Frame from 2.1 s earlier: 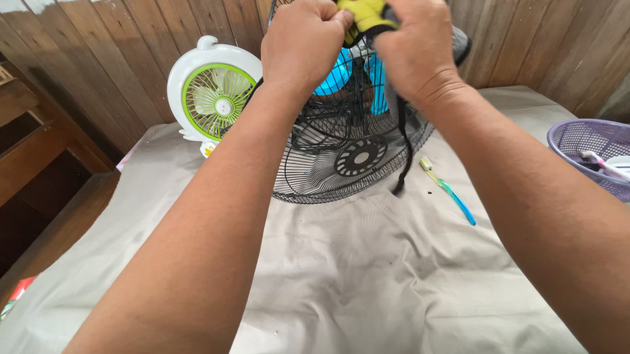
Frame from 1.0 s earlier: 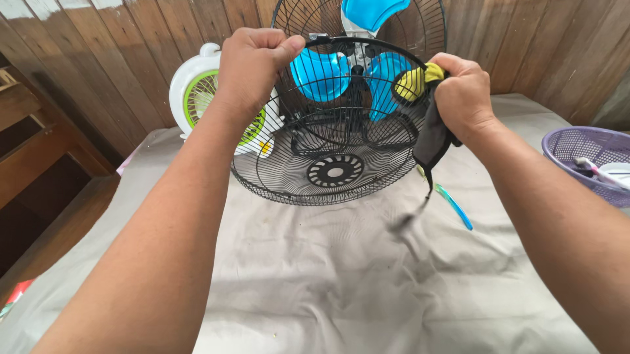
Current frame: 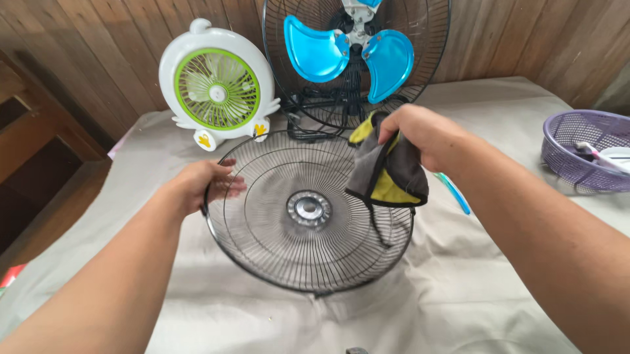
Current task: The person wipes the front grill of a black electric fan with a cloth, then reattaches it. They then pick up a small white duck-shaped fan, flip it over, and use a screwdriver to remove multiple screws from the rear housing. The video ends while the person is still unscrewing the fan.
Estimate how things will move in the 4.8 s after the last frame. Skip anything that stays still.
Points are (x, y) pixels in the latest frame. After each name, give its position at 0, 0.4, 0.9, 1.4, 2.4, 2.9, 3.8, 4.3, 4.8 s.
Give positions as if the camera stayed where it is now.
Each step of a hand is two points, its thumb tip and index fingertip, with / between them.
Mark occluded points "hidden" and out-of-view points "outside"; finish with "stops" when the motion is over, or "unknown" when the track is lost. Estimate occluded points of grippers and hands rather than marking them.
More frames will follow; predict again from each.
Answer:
black wire front fan grill: (309, 208) (328, 213) stops
yellow and grey cloth: (386, 167) (361, 179) (332, 192) (335, 223) (359, 207) (377, 201) (343, 234) (326, 220) (351, 220)
left hand: (231, 169)/(236, 162) (321, 233)/(295, 192) (326, 246)/(295, 193) (325, 247)/(298, 190) (329, 245)/(298, 191) (327, 245)/(296, 191) (324, 248)/(296, 191) (320, 246)/(299, 190) (329, 190)/(315, 188)
right hand: (383, 134)/(380, 135) (353, 202)/(364, 166) (338, 185)/(335, 173) (337, 229)/(327, 218) (328, 210)/(319, 213) (327, 215)/(325, 211) (336, 225)/(322, 217) (333, 249)/(335, 245) (339, 227)/(357, 186)

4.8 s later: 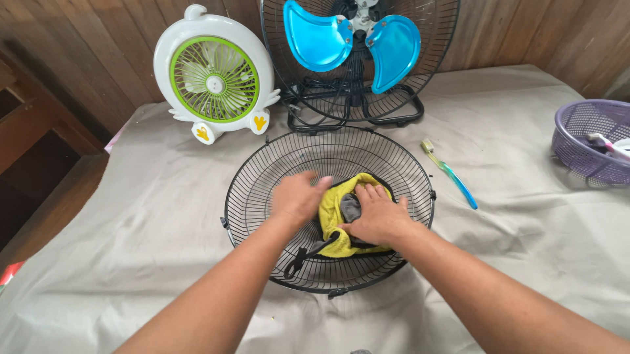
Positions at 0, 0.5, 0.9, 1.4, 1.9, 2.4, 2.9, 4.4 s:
black wire front fan grill: (329, 208) (329, 208) (329, 208) (329, 208) (329, 208) (216, 220) (247, 171) (247, 171)
yellow and grey cloth: (352, 214) (280, 185) (288, 186) (320, 228) (417, 161) (414, 131) (403, 135) (389, 132)
black fan with blue blades: (359, 41) (359, 41) (359, 41) (359, 41) (359, 41) (359, 41) (359, 41) (363, 21)
left hand: (330, 184)/(314, 181) (291, 175)/(290, 158) (309, 205)/(306, 195) (328, 209)/(319, 208) (253, 177)/(239, 163) (125, 202)/(125, 206) (307, 134)/(317, 109) (342, 152)/(352, 121)
right hand: (340, 222)/(358, 179) (348, 207)/(371, 175) (330, 223)/(357, 182) (342, 199)/(356, 192) (412, 153)/(429, 135) (412, 110)/(400, 114) (400, 109)/(410, 105) (374, 111)/(367, 94)

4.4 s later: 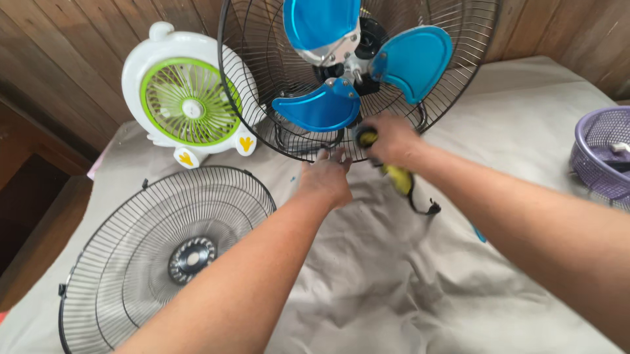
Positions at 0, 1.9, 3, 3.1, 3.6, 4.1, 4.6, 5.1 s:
black wire front fan grill: (177, 256) (177, 256) (177, 256) (177, 256) (177, 256) (197, 251) (210, 248) (262, 179)
yellow and grey cloth: (392, 167) (428, 23) (436, 185) (439, 183) (478, 193) (498, 202) stops
black fan with blue blades: (356, 69) (354, 50) (357, 65) stops
left hand: (338, 193)/(349, 155) (267, 107)/(239, 78) (264, 136)/(236, 112) (270, 178)/(256, 175) (295, 271)/(272, 248) (279, 258)/(281, 251) (323, 261)/(318, 235) (61, 147)/(104, 172)
right hand: (373, 143)/(364, 125) (452, 34)/outside (444, 172)/(449, 166) (455, 165)/(459, 152) (486, 211)/(497, 182) (372, 255)/(366, 205) (318, 256)/(308, 199) (350, 208)/(377, 171)

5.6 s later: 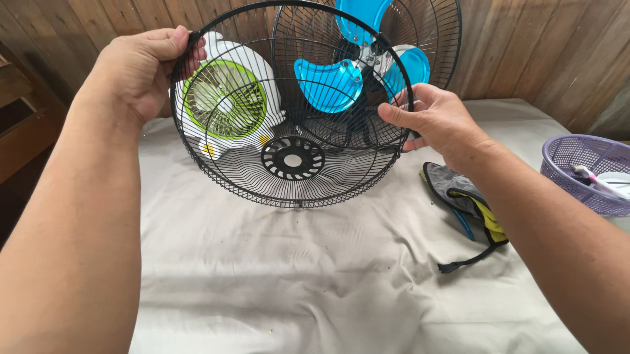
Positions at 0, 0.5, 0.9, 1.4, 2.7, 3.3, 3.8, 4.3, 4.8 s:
black wire front fan grill: (292, 113) (263, 115) (308, 101) (367, 58) (358, 70) stops
white and green duck-shaped fan: (225, 102) (225, 102) (225, 102) (225, 102) (225, 102) (225, 102) (245, 100) (242, 102) (191, 125)
left hand: (181, 29)/(195, 35) (136, 63)/(155, 82) (186, 90)/(206, 105) (300, 51)/(273, 37) (246, 167)/(232, 177) (230, 140)/(212, 145) (241, 132)/(234, 137) (230, 139)/(224, 140) (185, 187)/(187, 191)
right hand: (383, 109)/(393, 108) (341, 133)/(371, 107) (379, 142)/(403, 128) (427, 61)/(461, 59) (364, 202)/(379, 180) (354, 198)/(368, 175) stops

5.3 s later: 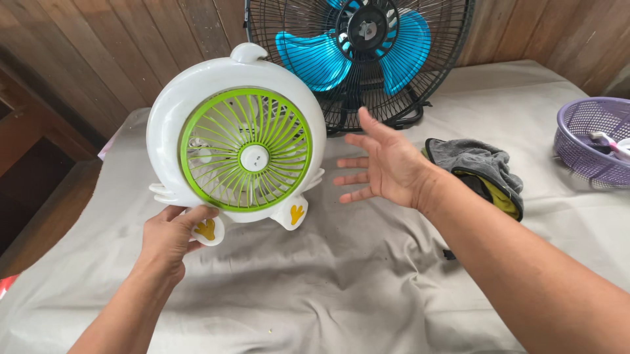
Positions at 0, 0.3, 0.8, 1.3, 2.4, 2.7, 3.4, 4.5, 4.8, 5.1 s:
yellow and grey cloth: (480, 172) (480, 172) (480, 172) (480, 172) (480, 172) (480, 172) (480, 172) (544, 110) (463, 175) (446, 184)
black fan with blue blades: (357, 54) (357, 54) (341, 74) (341, 80) (359, 77) stops
white and green duck-shaped fan: (242, 148) (236, 147) (221, 155) (223, 156) (292, 147) (316, 177) (329, 195) (332, 191) stops
left hand: (212, 212)/(204, 205) (214, 216)/(209, 210) (213, 224)/(210, 214) (218, 227)/(213, 214) (239, 202)/(221, 171) (263, 223)/(254, 184) (270, 227)/(272, 200) (366, 203)/(350, 145) (376, 178)/(354, 136) (384, 190)/(365, 143)
right hand: (367, 107)/(347, 140) (364, 159)/(378, 144) (365, 75)/(363, 82) (376, 70)/(369, 72) (404, 103)/(368, 147) (391, 151)/(370, 161) (390, 199)/(391, 178) (531, 94)/(567, 89) (401, 175)/(410, 157) (397, 205)/(400, 195)

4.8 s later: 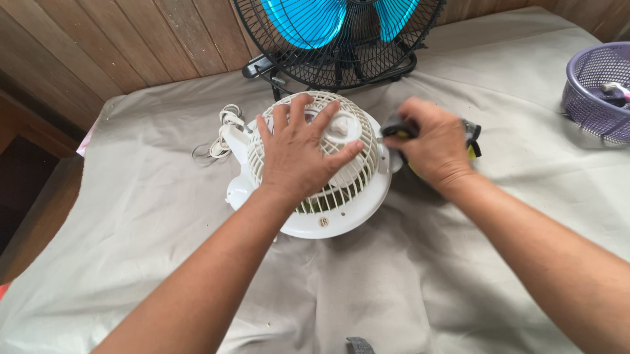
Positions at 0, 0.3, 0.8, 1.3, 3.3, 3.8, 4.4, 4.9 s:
yellow and grey cloth: (458, 138) (438, 147) (436, 149) (505, 83) (459, 149) stops
black screwdriver: hidden hidden hidden hidden hidden (414, 142) (398, 135) (392, 130)
left hand: (363, 148)/(336, 103) (373, 161)/(348, 110) (374, 159)/(349, 111) (366, 160)/(343, 113) (364, 155)/(343, 111) (365, 155)/(343, 112) (366, 157)/(344, 113) (368, 160)/(347, 116)
right hand: (390, 143)/(400, 123) (389, 176)/(391, 165) (387, 166)/(386, 158) (532, 28)/(536, 30) (511, 44)/(513, 44) (420, 134)/(426, 134) (391, 131)/(406, 114) (380, 124)/(397, 95)

